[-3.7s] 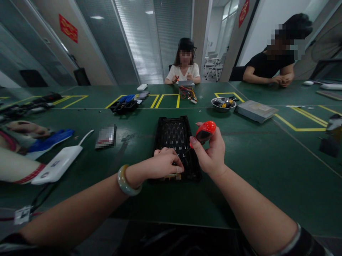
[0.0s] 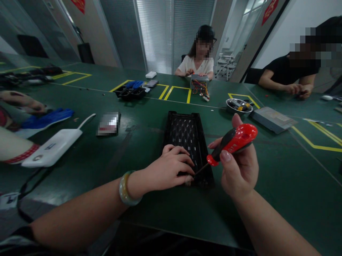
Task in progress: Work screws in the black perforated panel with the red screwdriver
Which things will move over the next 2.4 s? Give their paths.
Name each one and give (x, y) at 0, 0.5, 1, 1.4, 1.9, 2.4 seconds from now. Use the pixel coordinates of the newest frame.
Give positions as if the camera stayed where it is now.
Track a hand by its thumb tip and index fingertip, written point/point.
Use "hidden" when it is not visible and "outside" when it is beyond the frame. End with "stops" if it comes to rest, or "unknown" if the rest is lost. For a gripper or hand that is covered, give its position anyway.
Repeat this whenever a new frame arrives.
red and black screwdriver: (224, 147) (245, 142) (226, 133) (195, 142) (189, 147) (189, 147)
left hand: (193, 180)/(194, 177) (196, 181)/(197, 176) (187, 150)/(189, 140) (177, 138)/(176, 131) (175, 138)/(174, 130) (172, 134)/(165, 124)
right hand: (220, 151)/(235, 121) (245, 141)/(259, 123) (224, 133)/(237, 123) (200, 148)/(190, 141) (198, 151)/(186, 149) (201, 143)/(206, 138)

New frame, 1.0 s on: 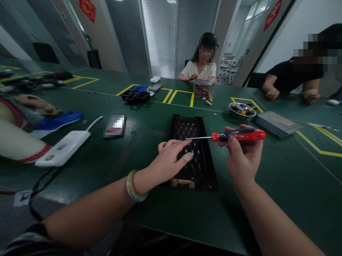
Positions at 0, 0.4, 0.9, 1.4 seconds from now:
red and black screwdriver: (230, 137) (198, 145) (192, 150) (193, 150)
left hand: (191, 153)/(193, 143) (181, 141)/(180, 134) (179, 141)/(178, 133) (176, 137)/(169, 127)
right hand: (228, 137)/(241, 128) (204, 152)/(194, 144) (201, 155)/(190, 152) (204, 147)/(210, 141)

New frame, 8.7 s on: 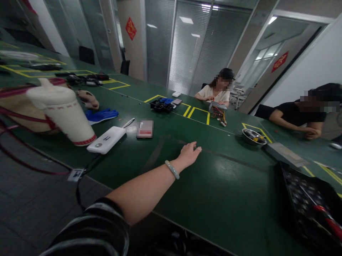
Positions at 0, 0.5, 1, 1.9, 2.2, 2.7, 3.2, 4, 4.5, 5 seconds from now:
black perforated panel: hidden (241, 175) (209, 162) stops
small yellow circuit board: hidden (236, 181) (236, 181) (211, 179) (204, 178) (207, 175) (206, 191) (207, 192) (200, 190) (203, 192)
left hand: (201, 147)/(197, 142) (205, 147)/(203, 143) (199, 144)/(196, 141) (209, 171)/(207, 172) (208, 172)/(205, 174) (211, 171)/(208, 171) (209, 186)/(206, 188) (212, 190)/(207, 188) (206, 150)/(206, 154) (206, 165)/(205, 167)

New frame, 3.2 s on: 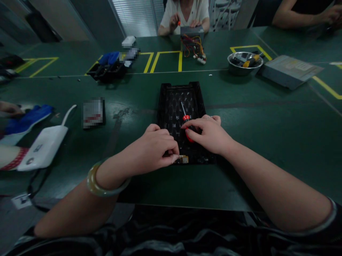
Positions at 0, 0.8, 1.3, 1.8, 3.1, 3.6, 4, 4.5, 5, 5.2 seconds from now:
red and black screwdriver: (187, 121) (187, 121) (187, 121) (187, 121) (223, 97) (213, 103) (211, 108) (222, 110) stops
left hand: (177, 155)/(175, 158) (180, 159)/(176, 158) (164, 111)/(170, 116) (173, 130)/(175, 131) (167, 117)/(167, 112) (164, 112)/(167, 111) (170, 123)/(171, 120) (168, 153)/(167, 154) stops
right hand: (188, 131)/(182, 130) (185, 132)/(182, 129) (178, 156)/(177, 156) (179, 152)/(176, 153) (221, 99)/(226, 92) (208, 106)/(215, 97) (207, 109)/(212, 102) (219, 107)/(219, 105) stops

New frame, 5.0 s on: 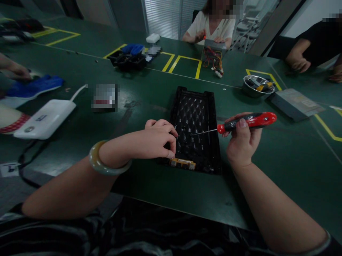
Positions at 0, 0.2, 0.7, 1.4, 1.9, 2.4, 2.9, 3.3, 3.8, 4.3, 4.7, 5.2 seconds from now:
red and black screwdriver: (238, 124) (239, 125) (256, 125) (237, 112) (218, 132) (210, 139) (211, 138) (213, 138) (211, 144) (209, 140) (240, 132) (224, 121)
left hand: (174, 155)/(172, 156) (176, 153)/(171, 154) (185, 119)/(182, 129) (185, 138)/(188, 136) (187, 133)/(185, 140) (187, 132)/(184, 144) (187, 140)/(184, 153) (187, 141)/(185, 152) (186, 142)/(184, 153) (186, 142)/(184, 153) (186, 142)/(186, 153) (179, 110)/(181, 126)
right hand: (239, 121)/(238, 119) (240, 121)/(239, 118) (260, 122)/(261, 116) (240, 106)/(242, 104) (217, 128)/(215, 122) (205, 139)/(205, 130) (205, 139)/(206, 129) (207, 139)/(208, 131) (194, 152)/(208, 129) (196, 153)/(202, 127) (223, 142)/(239, 117) (214, 125)/(227, 108)

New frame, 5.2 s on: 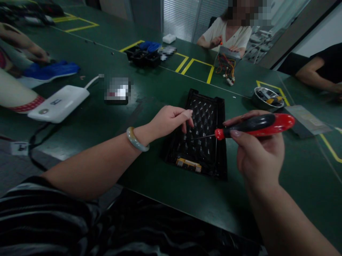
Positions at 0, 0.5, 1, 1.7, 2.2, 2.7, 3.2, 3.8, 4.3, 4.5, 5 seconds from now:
red and black screwdriver: (243, 129) (242, 129) (270, 124) (239, 123) (238, 122) (237, 123) (237, 123) (237, 123) (244, 121) (266, 118) (308, 152)
left hand: (194, 112)/(192, 128) (194, 124)/(196, 126) (199, 138)/(199, 130) (201, 139)/(202, 135) (204, 146)/(210, 145) (200, 159)/(208, 163) (202, 160)/(203, 164) (201, 161)/(202, 165) (200, 160)/(203, 166) (201, 163)/(203, 166) (199, 160)/(202, 163)
right hand: (232, 132)/(248, 117) (229, 129)/(245, 117) (261, 122)/(278, 114) (243, 120)/(247, 119) (240, 119)/(244, 118) (240, 119)/(244, 118) (239, 119)/(244, 118) (239, 119)/(244, 117) (246, 117)/(252, 116) (267, 112)/(275, 113) (284, 146)/(317, 134)

